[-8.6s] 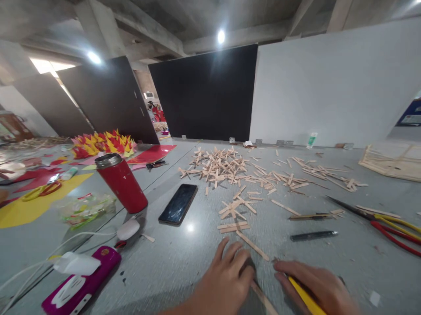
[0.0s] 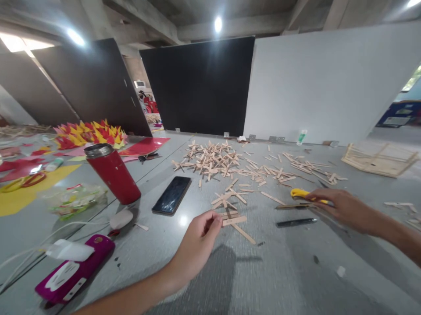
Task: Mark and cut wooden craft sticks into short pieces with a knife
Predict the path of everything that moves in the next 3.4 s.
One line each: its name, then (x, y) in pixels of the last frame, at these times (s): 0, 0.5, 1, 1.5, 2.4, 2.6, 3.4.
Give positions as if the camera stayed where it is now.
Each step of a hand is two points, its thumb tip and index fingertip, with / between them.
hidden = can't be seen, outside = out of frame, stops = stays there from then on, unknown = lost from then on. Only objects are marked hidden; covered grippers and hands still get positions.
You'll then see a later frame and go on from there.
slim brass-colored metal cutter: (293, 207) (295, 203) (279, 215) (267, 232) (267, 237) (268, 240) (259, 268)
wooden craft stick: (232, 221) (221, 207) (225, 213) (236, 217) (242, 225) (241, 231) (249, 264)
left hand: (227, 216)/(218, 232) (214, 206)/(211, 213) (223, 210)/(222, 213) (228, 216)/(230, 221) (230, 220)/(231, 229) (234, 224)/(232, 235) (238, 256)/(232, 275)
right hand: (313, 197)/(303, 200) (296, 205)/(294, 211) (290, 226)/(276, 227) (294, 252)/(269, 228) (323, 265)/(275, 231) (317, 261)/(277, 242) (298, 279)/(264, 262)

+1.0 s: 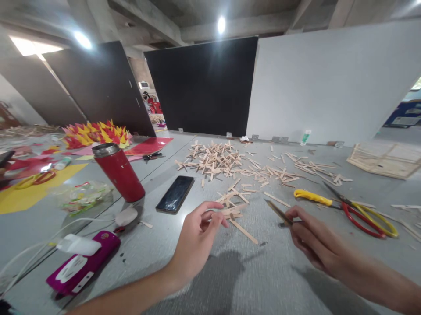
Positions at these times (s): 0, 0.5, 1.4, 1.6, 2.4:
slim brass-colored metal cutter: (282, 214) (269, 231) (269, 235) (270, 239) (261, 267)
wooden craft stick: (227, 212) (239, 216) (244, 223) (243, 230) (251, 262)
left hand: (225, 209)/(224, 212) (231, 214)/(232, 219) (233, 219)/(233, 227) (236, 223)/(235, 234) (240, 254)/(234, 273)
right hand: (293, 226)/(278, 227) (297, 251)/(271, 227) (326, 265)/(278, 230) (320, 261)/(280, 241) (300, 279)/(265, 261)

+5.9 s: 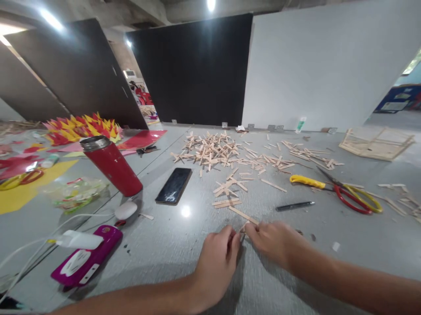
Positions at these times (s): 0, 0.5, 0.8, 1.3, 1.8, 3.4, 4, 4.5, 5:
slim brass-colored metal cutter: hidden (256, 224) (253, 223) (258, 222) (258, 219) (257, 227) (247, 232) (245, 238) hidden
wooden craft stick: (242, 231) (244, 215) (238, 212) (234, 211) (235, 213) stops
left hand: (238, 233)/(234, 252) (249, 233)/(244, 219) (244, 224)/(245, 236) (242, 223)/(235, 205) (242, 225)/(242, 215) (235, 236)/(237, 214) (233, 241)/(236, 211) (233, 240)/(235, 213) (233, 243)/(237, 217)
right hand: (262, 233)/(253, 237) (251, 228)/(249, 240) (249, 235)/(239, 227) (270, 228)/(258, 222) (269, 217)/(270, 232) (263, 229)/(268, 249) (250, 258)/(247, 260) (244, 246)/(243, 259) unknown

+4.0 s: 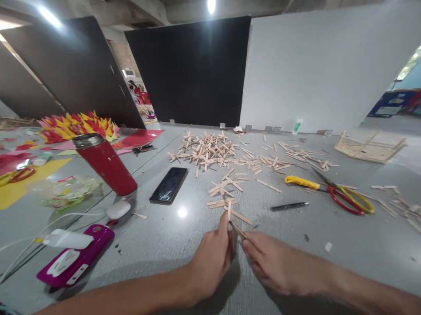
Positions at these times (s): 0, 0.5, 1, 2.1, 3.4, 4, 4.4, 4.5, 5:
slim brass-colored metal cutter: (241, 233) (238, 239) hidden (249, 233) (237, 229) (244, 228) (241, 227) (240, 227) (237, 227)
wooden craft stick: (230, 214) (229, 216) (231, 215) (237, 215) (223, 206) (230, 211) stops
left hand: (227, 242)/(230, 212) (227, 241)/(229, 214) (227, 244)/(232, 218) (234, 235)/(237, 212) (233, 222)/(219, 197) (237, 228)/(230, 203) (235, 229)/(230, 203) (235, 230)/(231, 204) (233, 227)/(227, 203)
right hand: (243, 258)/(240, 261) (237, 247)/(236, 260) unknown

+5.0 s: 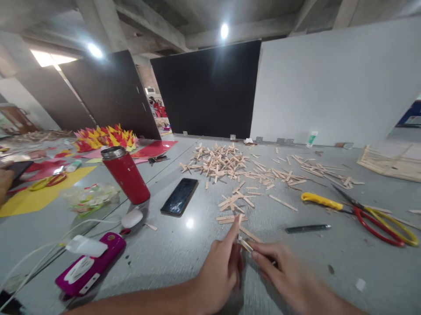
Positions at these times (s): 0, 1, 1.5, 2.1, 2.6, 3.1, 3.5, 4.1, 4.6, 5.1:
slim brass-colored metal cutter: (249, 248) (253, 259) (262, 231) (255, 240) (258, 249) (256, 247) (261, 251) (251, 255) (267, 240) (257, 229)
wooden craft stick: (239, 227) (250, 235) (254, 218) (250, 223) (253, 235) (252, 233) (254, 237) (251, 234) (248, 232) (245, 226)
left hand: (244, 247)/(237, 218) (247, 261)/(245, 225) (254, 249)/(248, 233) (241, 245)/(242, 254) (230, 267)/(241, 263) (232, 264)/(238, 265) (237, 264)/(240, 268) (244, 263)/(244, 267) (256, 251)/(246, 220) (244, 233)/(246, 216)
right hand: (251, 248)/(251, 269) (245, 267)/(248, 282) (257, 239)/(265, 258) (246, 248)/(264, 264) (247, 264)/(263, 277) (245, 264)/(258, 277) (245, 273)/(258, 280) (235, 268)/(241, 269) (261, 244)/(271, 256) (293, 234)/(256, 223)

